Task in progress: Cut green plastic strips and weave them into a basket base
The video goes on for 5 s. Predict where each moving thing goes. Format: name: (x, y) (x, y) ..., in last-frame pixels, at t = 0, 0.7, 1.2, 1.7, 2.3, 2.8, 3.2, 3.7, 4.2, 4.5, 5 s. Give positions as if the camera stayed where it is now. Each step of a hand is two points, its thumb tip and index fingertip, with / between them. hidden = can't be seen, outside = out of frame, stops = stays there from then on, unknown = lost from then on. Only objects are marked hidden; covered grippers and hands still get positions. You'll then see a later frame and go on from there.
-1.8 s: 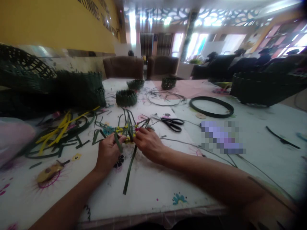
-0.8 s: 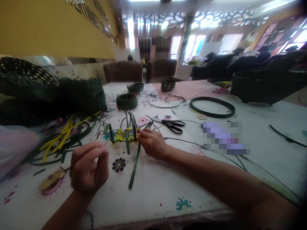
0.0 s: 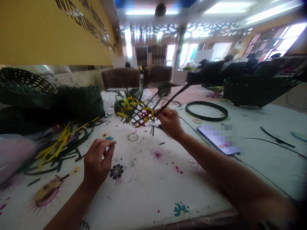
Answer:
green and yellow woven basket base: (136, 112) (125, 142) (124, 144) (124, 142) (120, 144) (117, 143) (117, 144) (117, 145) (116, 146) (113, 145) (110, 145)
left hand: (113, 146)/(115, 143) (132, 154)/(130, 145) (132, 153)/(131, 151) (132, 153)/(128, 148) (130, 151)/(126, 151) (124, 147)/(121, 147) (123, 147)/(121, 149) (126, 149)/(123, 152) (126, 150)/(124, 151) (122, 147)/(119, 149) (119, 147)/(117, 149)
right hand: (155, 113)/(153, 118) (133, 148)/(135, 152) (135, 149)/(136, 154) (135, 148)/(135, 153) (135, 148)/(133, 152) (135, 147)/(132, 149) (135, 148)/(132, 148) (138, 149)/(137, 149) (140, 152)/(139, 156) (140, 150)/(144, 149) (151, 129)/(154, 134)

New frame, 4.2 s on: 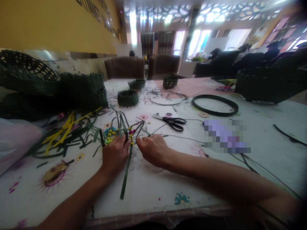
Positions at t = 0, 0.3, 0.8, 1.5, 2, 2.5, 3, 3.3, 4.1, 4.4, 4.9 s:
green and yellow woven basket base: (119, 135) (116, 135) (112, 134) (115, 134) (114, 131) (116, 134) (116, 135) (118, 134) (119, 131) (123, 133) (121, 134)
left hand: (128, 140)/(126, 141) (125, 137)/(121, 138) (121, 137)/(120, 139) (127, 141)/(125, 144) (118, 134)/(118, 134) (124, 137)/(123, 138) (124, 138)/(123, 138) (124, 138)/(123, 138) (122, 136)/(121, 137) (128, 140)/(126, 141) (128, 141)/(126, 145)
right hand: (142, 143)/(142, 146) (143, 141)/(146, 140) (155, 120)/(158, 125) (146, 133)/(149, 142) (156, 151)/(150, 155) (143, 142)/(140, 146) (132, 151)/(122, 154) (137, 159)/(129, 159) (137, 149)/(133, 147) (134, 154)/(135, 154) (135, 155)/(136, 155)

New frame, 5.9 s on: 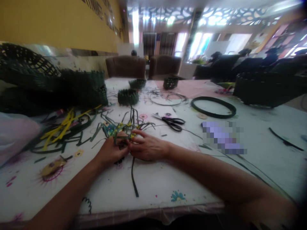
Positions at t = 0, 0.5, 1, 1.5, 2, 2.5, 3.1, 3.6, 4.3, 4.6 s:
left hand: (130, 146)/(128, 147) (127, 149)/(129, 150) (128, 149)/(130, 149) (127, 151)/(130, 156) (130, 152)/(121, 156) (128, 155)/(121, 157) (130, 158)/(122, 160) (131, 160)/(122, 161) (130, 160)/(123, 160) (132, 160)/(127, 161)
right hand: (134, 155)/(135, 154) (134, 154)/(138, 156) (134, 155)/(138, 156) (133, 154)/(135, 154) (135, 153)/(141, 154) (137, 152)/(142, 154) (138, 157)/(142, 154) (141, 154)/(145, 153) (139, 155)/(141, 152) (139, 154)/(143, 152)

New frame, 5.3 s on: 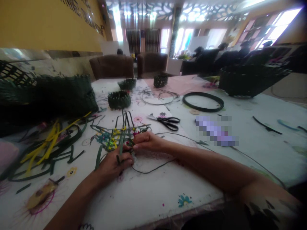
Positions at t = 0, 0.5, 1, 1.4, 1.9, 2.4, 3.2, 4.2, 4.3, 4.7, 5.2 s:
green and yellow woven basket base: (120, 138) (121, 138) (119, 139) (119, 140) (117, 134) (110, 142) (116, 141) (113, 143) (113, 143) (110, 146) (111, 143)
left hand: (132, 162)/(132, 165) (126, 149)/(126, 149) (124, 148)/(123, 148) (120, 145)/(120, 148) (111, 144)/(111, 139) (124, 153)/(123, 144) (124, 150)/(121, 147) (127, 151)/(127, 147) (127, 151)/(126, 148) (124, 150)/(123, 148) (123, 148)/(122, 144)
right hand: (133, 149)/(143, 149) (129, 156)/(129, 149) (132, 146)/(128, 144) (133, 143)/(130, 143) (142, 132)/(136, 134) (136, 142)/(129, 143) (130, 147)/(127, 143) (130, 147)/(131, 146) (130, 148)/(133, 149) (130, 154)/(130, 154) (134, 143)/(130, 141)

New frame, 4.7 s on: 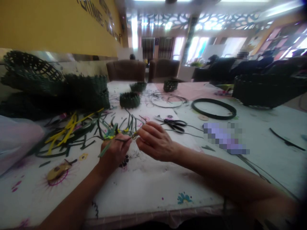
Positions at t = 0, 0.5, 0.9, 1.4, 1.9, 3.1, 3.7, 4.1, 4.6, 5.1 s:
green and yellow woven basket base: (120, 135) (121, 134) (121, 135) (120, 133) (122, 135) (129, 132) (127, 132) (126, 132) (123, 129) (115, 132)
left hand: (131, 141)/(131, 139) (130, 139)/(130, 136) (132, 141)/(131, 138) (127, 137)/(127, 137) (133, 142)/(134, 142) (137, 147)/(138, 148) (136, 143)/(135, 142) (137, 145)/(140, 142) (132, 141)/(134, 139) (130, 141)/(131, 139)
right hand: (137, 143)/(137, 144) (142, 136)/(138, 134) (137, 134)/(140, 133) (138, 135)/(137, 141) (144, 139)/(131, 139) (145, 121)/(142, 124) (139, 140)/(136, 134) (141, 131)/(139, 130) (139, 133)/(138, 131) (137, 150)/(140, 149)

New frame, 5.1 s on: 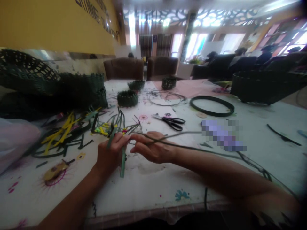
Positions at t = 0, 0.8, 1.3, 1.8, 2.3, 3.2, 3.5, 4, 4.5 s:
green and yellow woven basket base: (111, 131) (116, 128) (121, 128) (128, 130) (134, 133) (134, 137) (130, 137) (128, 135) (128, 134)
left hand: (127, 140)/(129, 138) (115, 131)/(115, 132) (123, 136)/(122, 138) (126, 137)/(126, 139) (124, 148)/(125, 145) (124, 142)/(129, 139) (123, 149)/(130, 145) (124, 148)/(126, 151) (125, 148)/(127, 151)
right hand: (133, 148)/(137, 148) (141, 124)/(146, 136) (127, 152)/(125, 139) (130, 141)/(134, 143) (140, 144)/(140, 147) (136, 155)/(137, 156) (140, 153)/(140, 156) (138, 153)/(138, 155) (139, 151)/(137, 153)

